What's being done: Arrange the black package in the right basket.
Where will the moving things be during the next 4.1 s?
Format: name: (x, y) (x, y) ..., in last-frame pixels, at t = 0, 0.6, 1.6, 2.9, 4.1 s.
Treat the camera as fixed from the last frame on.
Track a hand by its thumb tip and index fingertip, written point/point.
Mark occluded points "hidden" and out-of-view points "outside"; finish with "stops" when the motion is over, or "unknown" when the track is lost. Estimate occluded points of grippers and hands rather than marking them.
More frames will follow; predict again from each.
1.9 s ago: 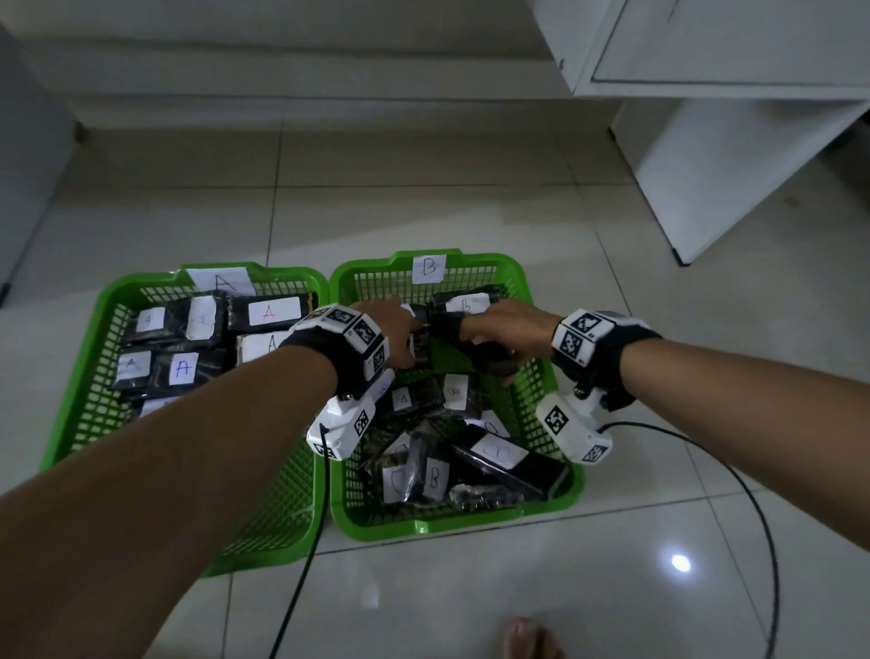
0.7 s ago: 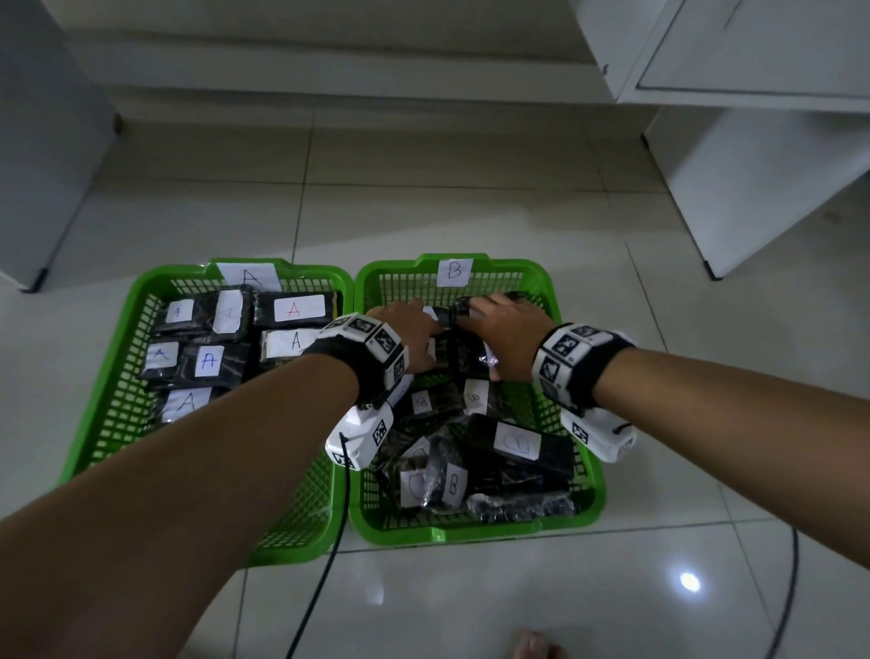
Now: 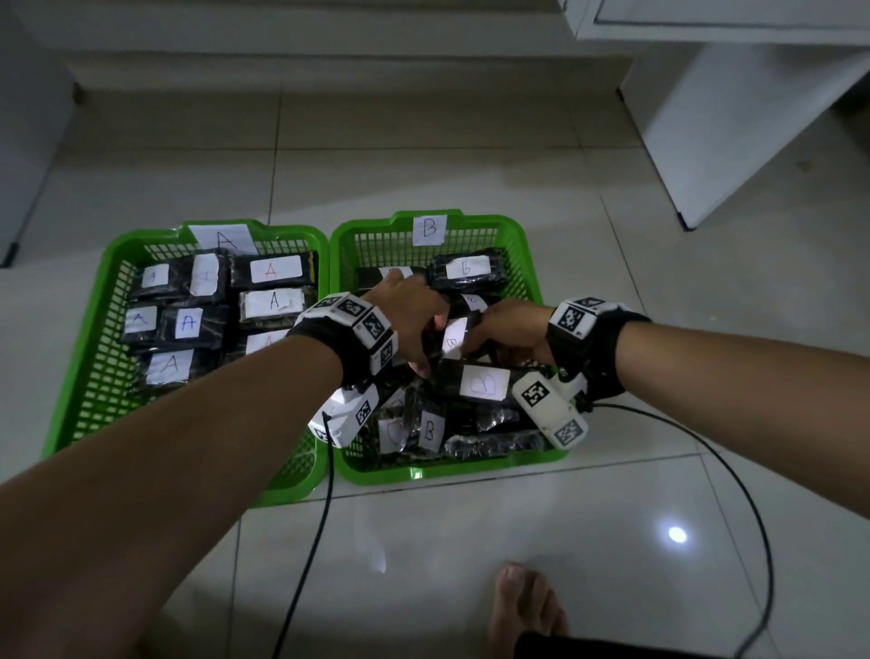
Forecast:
black package labelled B: hidden hidden (413, 250) (401, 267) (422, 270)
small black package with white label: (455, 336) (459, 296) (345, 217) (448, 212) (465, 307)
left hand: (434, 384)/(435, 335) (444, 303)/(435, 296) (348, 214)/(337, 223) (422, 241)/(449, 222) (391, 279)/(432, 270)
right hand: (466, 353)/(469, 348) (478, 334)/(458, 312) (422, 274)/(426, 237) (442, 223)/(460, 196) (480, 330)/(466, 302)

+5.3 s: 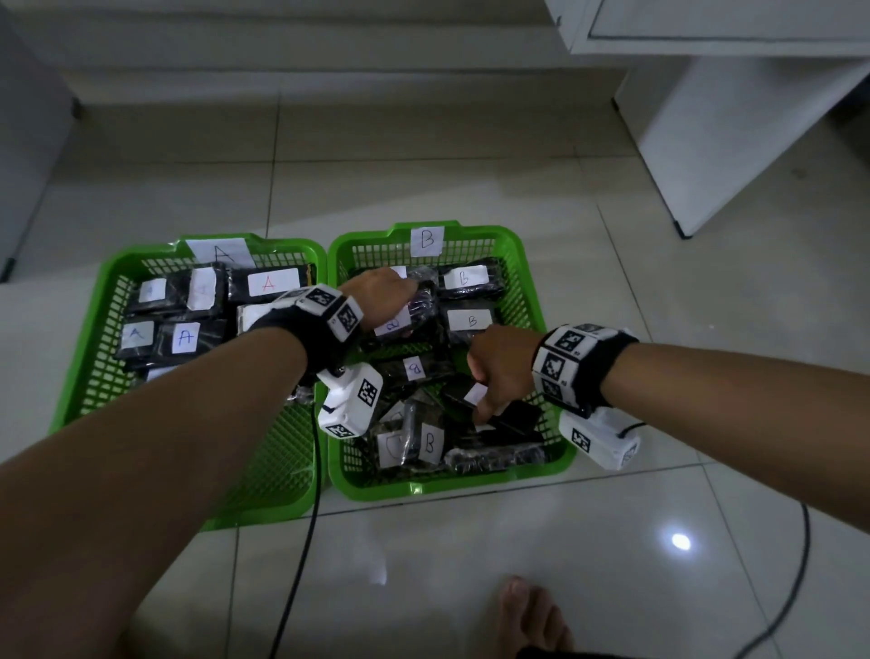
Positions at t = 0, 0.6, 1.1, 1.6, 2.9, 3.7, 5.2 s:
long black package with white label: (481, 397) (436, 308) (376, 312) (387, 311) stops
long shiny black package labelled B: (405, 317) (343, 254) (318, 251) (355, 259) (480, 251) (397, 265) (342, 221)
black package labelled B: (412, 276) (412, 276) (412, 276) (412, 276) (425, 281) hidden (389, 277)
left hand: (401, 290)/(397, 306) (375, 229)/(365, 247) (307, 247)/(322, 249) (354, 240)/(352, 230) (444, 300)/(432, 264) (380, 261)/(373, 239) (317, 219)/(303, 201)
right hand: (474, 418)/(507, 388) (444, 340)/(447, 301) (389, 332)/(389, 303) (426, 263)/(420, 230) (494, 289)/(502, 263) (477, 319)/(467, 296) (466, 261)/(478, 270)

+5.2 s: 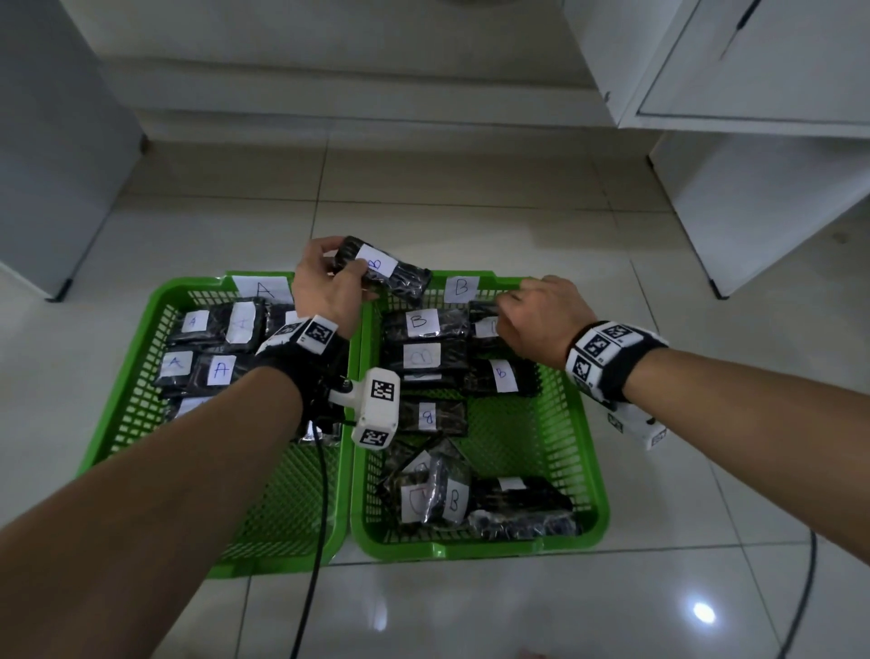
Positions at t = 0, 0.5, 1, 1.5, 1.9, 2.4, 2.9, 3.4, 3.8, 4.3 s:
long shiny black package labelled B: (383, 268) (360, 274) (374, 271) (431, 317) (441, 309) (430, 309) (418, 308) stops
black package labelled B: (424, 323) (407, 330) (431, 331) (512, 323) (501, 323) (462, 328) (426, 349) (404, 317) (384, 317) (424, 312)
flat black package with blue B label: (430, 416) (430, 416) (430, 416) (430, 416) (430, 416) (430, 416) (430, 416) (430, 416) (422, 421) (501, 366)
left hand: (360, 265)/(348, 246) (334, 273)/(320, 255) (351, 273)/(331, 240) (419, 320)/(409, 292) (428, 320)/(421, 293) (451, 305)/(453, 296) (412, 323)/(416, 317) (384, 297)/(391, 288) (364, 296)/(370, 286) (396, 297)/(405, 286)
right hand: (502, 314)/(513, 322) (443, 353)/(419, 328) (435, 360)/(439, 308) (517, 357)/(522, 311) (502, 355)/(507, 307) (464, 375)/(480, 305) (509, 389)/(514, 373) (475, 399)/(487, 385) (450, 429)/(448, 405) (524, 375)/(520, 358)

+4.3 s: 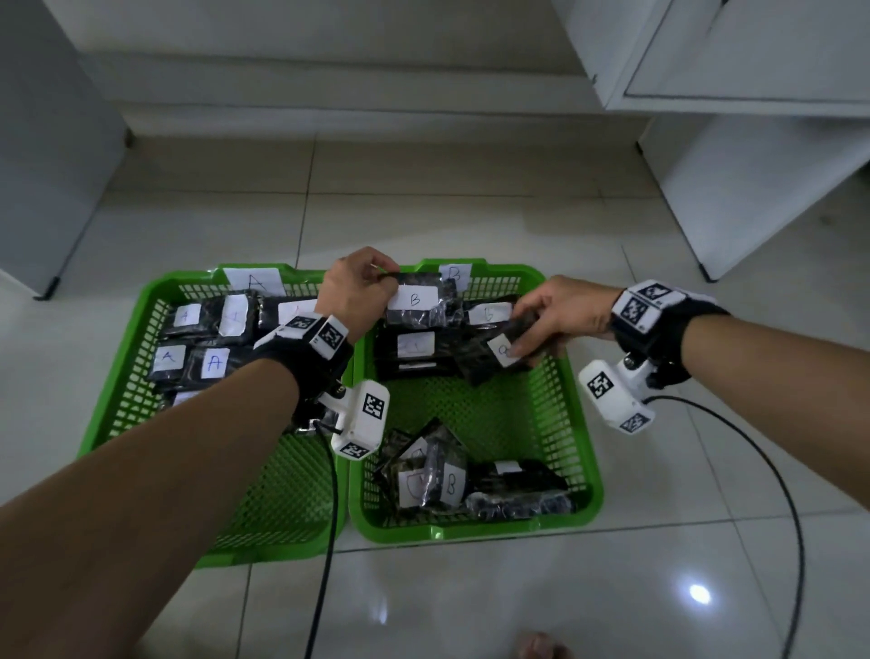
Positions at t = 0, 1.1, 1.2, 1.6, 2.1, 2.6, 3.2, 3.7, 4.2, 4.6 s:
black package labelled B: (417, 299) (339, 259) (339, 262) (355, 274) (471, 310) (498, 301) stops
flat black package with blue B label: (495, 351) (403, 328) (393, 330) (387, 331) (436, 351) stops
small black package labelled B: (446, 477) (446, 477) (446, 477) (446, 477) (446, 477) (446, 477) (444, 467) (466, 379) (507, 362) (521, 330)
black package in crinkled clear wrap: (519, 504) (519, 504) (519, 504) (519, 504) (519, 504) (519, 504) (519, 504) (519, 504) (498, 464) (486, 386)
left hand: (390, 285)/(398, 273) (307, 264)/(320, 242) (309, 270)/(323, 248) (331, 284)/(337, 253) (452, 297)/(448, 279) (462, 376)/(436, 388) (446, 441)/(436, 434) (449, 355)/(449, 346) (494, 449)/(482, 404) (452, 393)/(458, 368)
right hand: (518, 359)/(514, 342) (422, 354)/(405, 306) (420, 356)/(412, 326) (409, 350)/(421, 340) (471, 347)/(464, 280) (503, 330)/(504, 306) (492, 350)/(485, 339) (470, 380)/(462, 348) (509, 357)/(507, 346) (523, 325)/(517, 326)

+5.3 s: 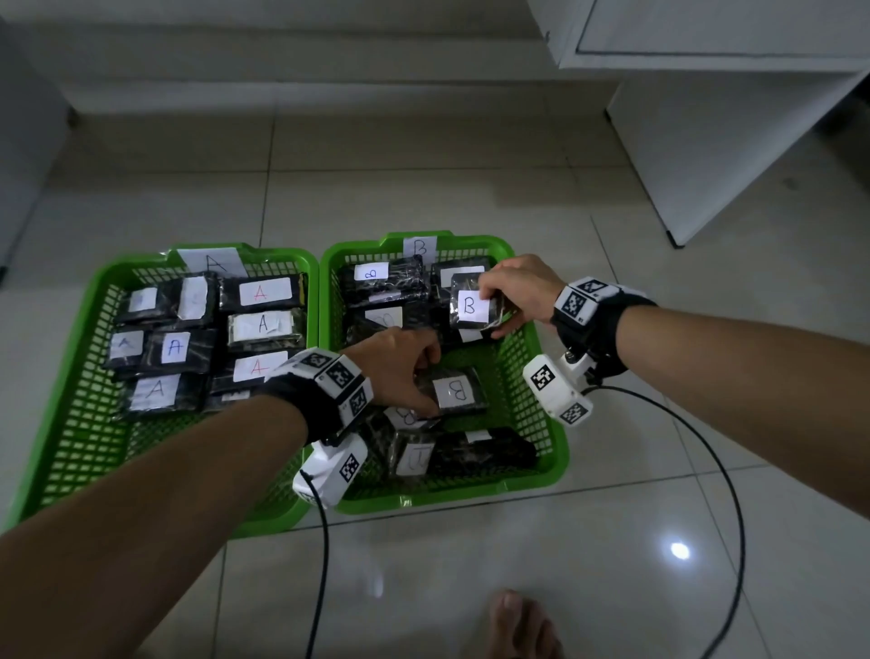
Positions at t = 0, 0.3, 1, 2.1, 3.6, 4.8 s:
small black package labelled B: (474, 304) (482, 292) (461, 277) (493, 263) (458, 346) (449, 407)
black package in crinkled clear wrap: (454, 391) (452, 388) (413, 394) stops
black package with large B label: (405, 419) (405, 419) (410, 286) (437, 256) (379, 327) (395, 360)
left hand: (440, 414)/(434, 366) (434, 392)/(451, 359) (418, 291)/(381, 279) (387, 316)/(384, 294) (375, 364)/(376, 319) (382, 394)/(370, 353)
right hand: (478, 300)/(481, 296) (488, 288)/(487, 288) (475, 272)/(463, 273) (498, 261)/(484, 256) (451, 325)/(445, 329) (439, 393)/(433, 390)

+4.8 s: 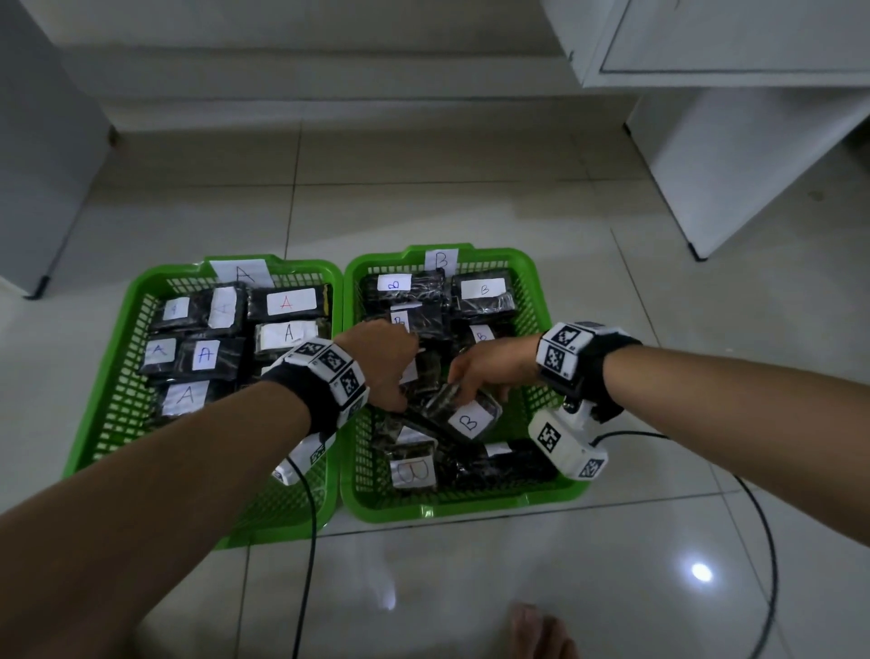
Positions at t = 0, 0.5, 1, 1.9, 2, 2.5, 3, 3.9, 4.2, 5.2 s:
small black package labelled B: (470, 417) (518, 400) (482, 356) (412, 324) (412, 326) (402, 306) (394, 289) (462, 293) (512, 259) (470, 288)
black package in crinkled clear wrap: (438, 401) (481, 391) (481, 391) (476, 390) (476, 395) (471, 378) (481, 384) (483, 378) stops
left hand: (405, 403)/(392, 363) (407, 407)/(396, 367) (408, 381)/(428, 367) (403, 322)/(410, 296) (403, 325)/(410, 299) (395, 308)/(398, 282) (384, 291)/(387, 267) (411, 267)/(415, 272) (414, 300)/(425, 282) (410, 313)/(431, 280)
right hand: (461, 403)/(455, 400) (498, 389)/(508, 389) (485, 342)/(481, 335) (483, 406)/(477, 366) (483, 410)/(464, 365) (490, 374)/(496, 355) (508, 393)/(493, 368) (470, 319)/(462, 268) (531, 288)/(503, 235) (487, 306)/(471, 277)

